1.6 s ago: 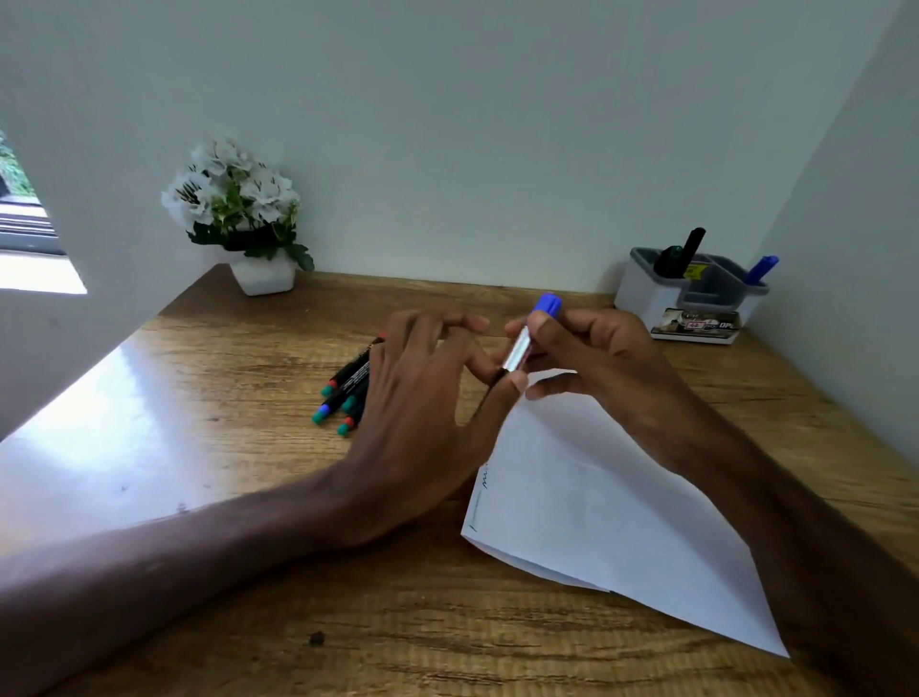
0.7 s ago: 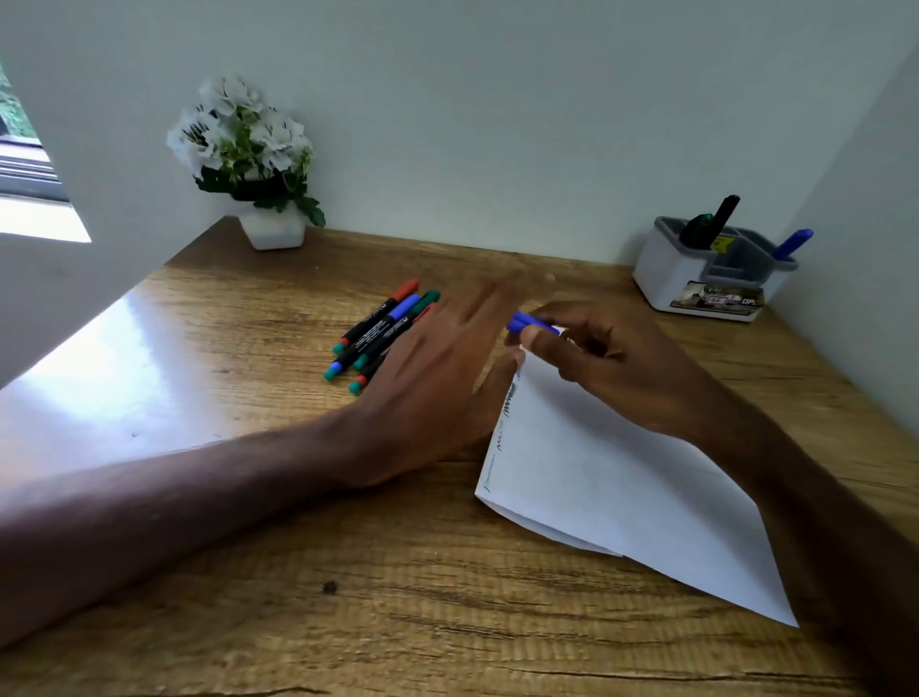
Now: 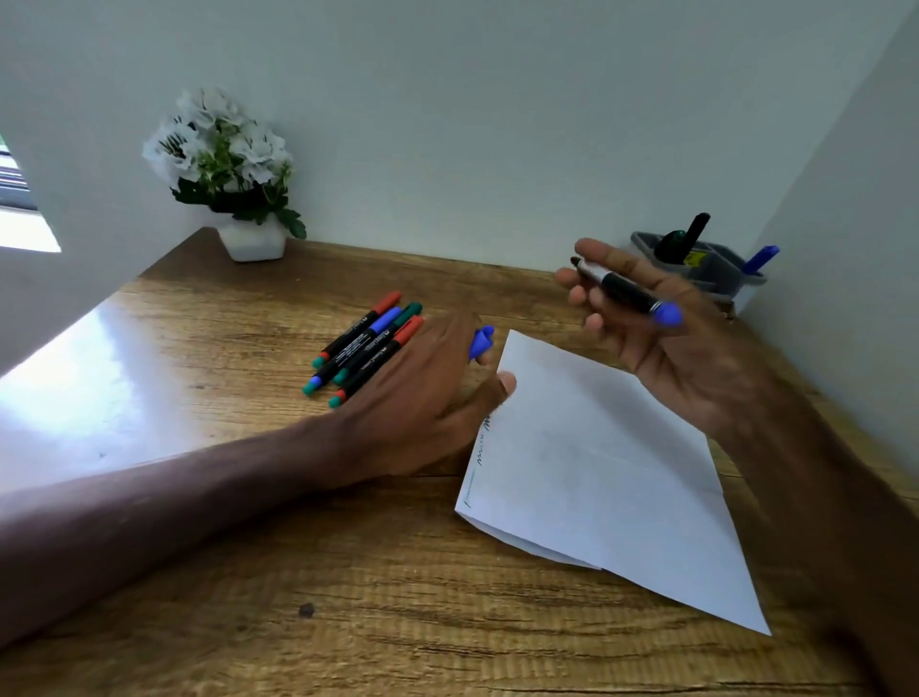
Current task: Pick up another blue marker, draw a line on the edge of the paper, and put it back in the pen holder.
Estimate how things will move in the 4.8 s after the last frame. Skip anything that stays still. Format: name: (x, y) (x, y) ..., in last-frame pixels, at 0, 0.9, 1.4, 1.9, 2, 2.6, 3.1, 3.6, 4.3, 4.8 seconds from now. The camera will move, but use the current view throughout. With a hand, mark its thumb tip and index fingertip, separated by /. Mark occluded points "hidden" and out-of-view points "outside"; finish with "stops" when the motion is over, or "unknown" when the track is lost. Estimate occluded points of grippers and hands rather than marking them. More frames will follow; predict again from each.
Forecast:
blue marker with black and white barrel: (626, 292) (580, 346) (566, 354) (566, 352) (564, 352) (564, 347) (565, 343) (566, 340) (605, 304) (587, 318)
blue marker cap: (481, 342) (477, 350) (477, 351) (478, 352) (478, 353) (477, 351) (476, 351) (476, 350) (465, 329) (471, 340)
folded white paper: (603, 467) (609, 491) (617, 487) stops
left hand: (513, 376)/(482, 371) (527, 458)/(486, 367) (526, 457)/(485, 365) (526, 455)/(487, 363) (526, 456)/(487, 363) (528, 455)/(489, 364) (531, 454)/(489, 367) (528, 456)/(487, 366) (479, 337)/(470, 356) (488, 353)/(491, 339)
right hand: (593, 292)/(573, 254) (530, 378)/(528, 375) (523, 383)/(523, 382) (524, 377)/(522, 378) (522, 376)/(519, 374) (523, 370)/(517, 368) (525, 366)/(521, 366) (526, 363)/(523, 362) (570, 302)/(558, 292) (554, 323)/(549, 322)

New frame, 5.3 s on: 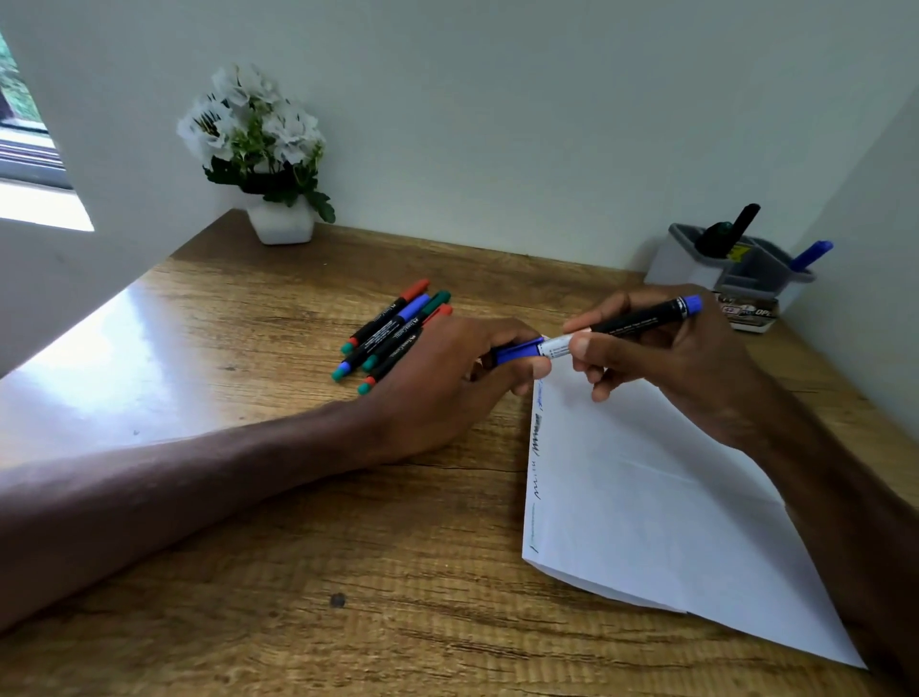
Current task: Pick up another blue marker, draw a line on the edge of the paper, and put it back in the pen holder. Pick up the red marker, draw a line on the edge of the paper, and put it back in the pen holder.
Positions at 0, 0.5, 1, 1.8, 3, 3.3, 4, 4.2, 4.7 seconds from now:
blue marker with black and white barrel: (603, 332) (604, 327) (606, 318) (707, 194) (701, 233) stops
red marker with black barrel: (396, 354) (396, 354) (396, 354) (396, 354) (396, 354) (396, 354) (396, 354) (374, 389) (418, 370)
blue marker cap: (517, 352) (519, 345) (552, 301) (719, 154) (698, 222) stops
red marker cap: (438, 313) (438, 313) (438, 313) (438, 313) (438, 313) (438, 313) (470, 325) (480, 328) (505, 310)
left hand: (542, 362)/(533, 372) (546, 354)/(550, 364) (574, 312)/(569, 303) (562, 302)/(562, 294) (548, 311)/(572, 298) (531, 358)/(563, 325) (457, 302)/(454, 292) (477, 317)/(468, 302) (456, 305)/(463, 303)
right hand: (585, 345)/(568, 327) (579, 345)/(565, 323) (599, 319)/(592, 289) (712, 182)/(720, 154) (579, 347)/(557, 342) (566, 362)/(543, 365) (570, 361)/(545, 368) stops

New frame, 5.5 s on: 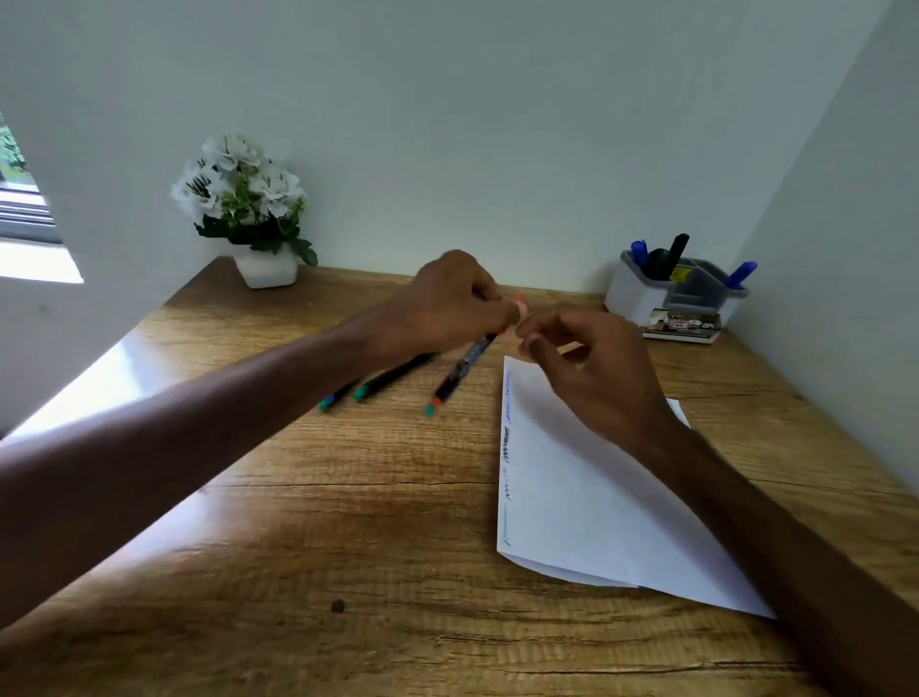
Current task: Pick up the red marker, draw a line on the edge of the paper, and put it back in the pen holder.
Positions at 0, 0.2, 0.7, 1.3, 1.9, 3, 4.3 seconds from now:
red marker with black barrel: (468, 361) (552, 360) (573, 351) (556, 362) (615, 444) (606, 499) (599, 500)
red marker cap: (514, 306) (522, 309) (528, 336) (512, 349) hidden hidden hidden
left hand: (522, 304)/(499, 329) (533, 307)/(526, 317) (530, 344)/(532, 333) (503, 346)/(508, 344) (500, 473)/(525, 443) (512, 498)/(522, 439) (509, 494)/(523, 437)
right hand: (536, 337)/(523, 338) (552, 306)/(521, 351) (535, 348)/(526, 356) (560, 342)/(548, 364) (586, 514)/(546, 448) (542, 524)/(526, 532) (538, 512)/(524, 523)

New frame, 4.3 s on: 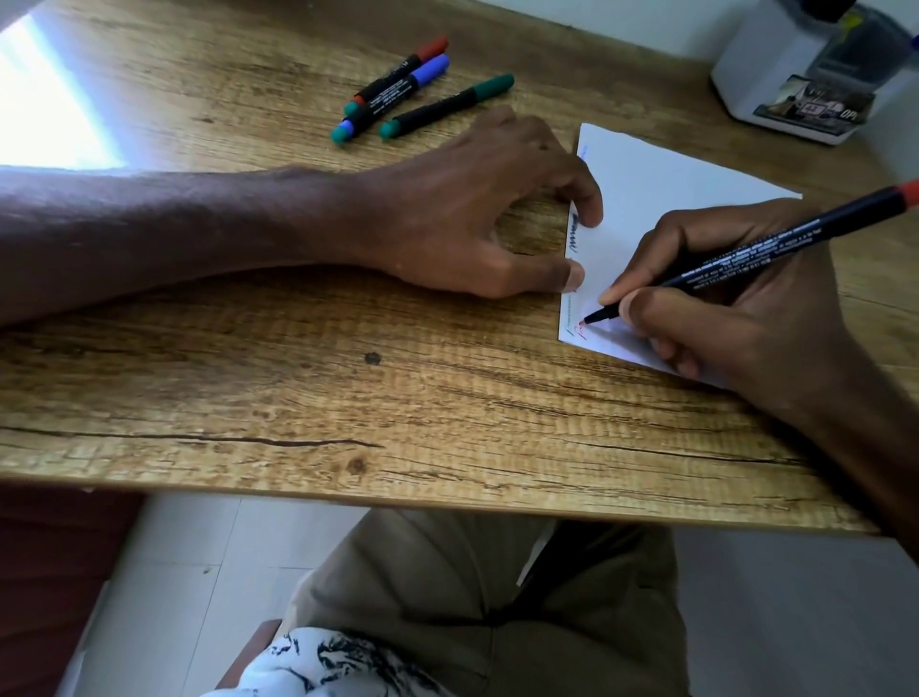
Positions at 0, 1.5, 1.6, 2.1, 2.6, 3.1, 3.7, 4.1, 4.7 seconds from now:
red marker with black barrel: (761, 251) (793, 205) (808, 187) (896, 95) (910, 86) (807, 127) (802, 162) (772, 94) outside
red marker cap: hidden (532, 147) (538, 142) (566, 115) (594, 88) (621, 78) (670, 139) (695, 21) outside
left hand: (587, 265)/(605, 207) (557, 150)/(578, 128) (532, 124)/(564, 137) (569, 127)/(575, 147) (556, 131)/(590, 116) (569, 151)/(597, 129) (594, 187)/(615, 176) (632, 125)/(616, 99) (678, 142)/(687, 123)
right hand: (622, 290)/(604, 299) (668, 219)/(639, 218) (695, 202)/(644, 198) (727, 173)/(701, 162) (763, 166)/(721, 136) (723, 176)/(697, 160) (662, 219)/(666, 190) (704, 178)/(715, 134) outside

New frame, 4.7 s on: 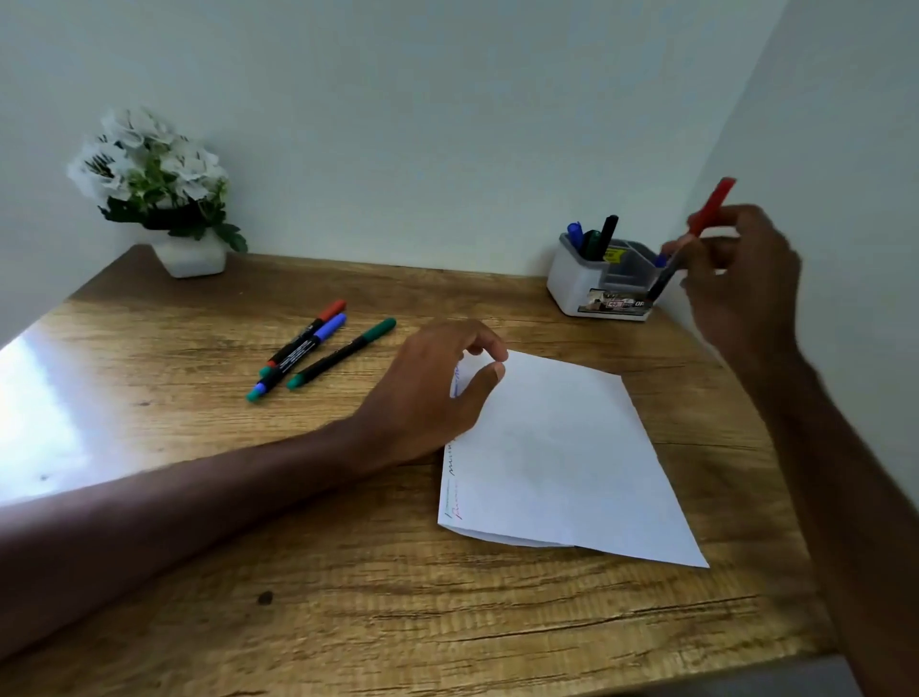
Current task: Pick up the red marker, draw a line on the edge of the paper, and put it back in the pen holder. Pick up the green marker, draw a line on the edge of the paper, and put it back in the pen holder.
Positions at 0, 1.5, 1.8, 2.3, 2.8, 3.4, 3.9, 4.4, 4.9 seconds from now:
red marker with black barrel: (686, 241) (685, 247) (676, 250) (665, 260) stops
green marker with black barrel: (342, 354) (342, 354) (342, 354) (342, 354) (342, 354) (378, 349) (411, 344) (496, 338) (502, 349)
red marker cap: (712, 205) (704, 226) (691, 233) (673, 251) stops
green marker cap: (379, 331) (379, 331) (379, 331) (379, 331) (379, 331) (413, 317) (444, 304) (498, 279) (458, 299)
left hand: (501, 364)/(505, 350) (497, 368)/(501, 360) (497, 369)/(502, 360) (496, 371)/(502, 362) (486, 365)/(493, 355) (373, 344)/(373, 320) (426, 322)/(420, 316) (452, 331)/(461, 328) (422, 321)/(423, 304)
right hand: (685, 236)/(694, 220) (696, 246)/(706, 227) (699, 250)/(708, 210) (691, 263)/(699, 221) (517, 309)/(515, 307) (458, 389)/(456, 389) (466, 338)/(465, 343) (498, 279)/(474, 296) (473, 313)/(453, 328)

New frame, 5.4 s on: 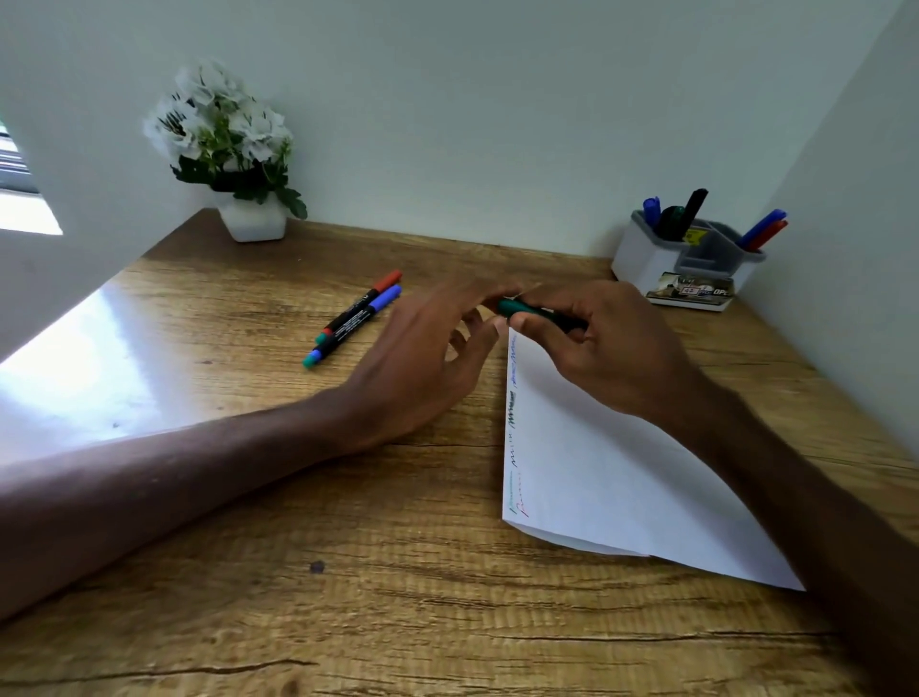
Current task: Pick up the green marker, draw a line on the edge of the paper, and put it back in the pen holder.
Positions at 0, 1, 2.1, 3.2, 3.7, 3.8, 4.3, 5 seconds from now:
green marker with black barrel: (557, 319) (612, 342) (606, 401) (600, 410) (600, 405) (599, 405) (601, 400) (675, 350)
green marker cap: (513, 308) (483, 305) (509, 333) (510, 334) (509, 335) (510, 335) (509, 336) (520, 324)
left hand: (505, 319)/(519, 272) (474, 323)/(468, 341) (519, 414)/(512, 363) (519, 415)/(512, 365) (520, 417)/(514, 364) (521, 416)/(515, 364) (522, 418)/(513, 365) (503, 331)/(518, 343)
right hand: (515, 310)/(506, 308) (625, 337)/(578, 306) (546, 437)/(536, 443) (534, 443)/(526, 450) (530, 429)/(527, 440) (531, 427)/(527, 440) (534, 422)/(531, 433) (627, 336)/(615, 316)

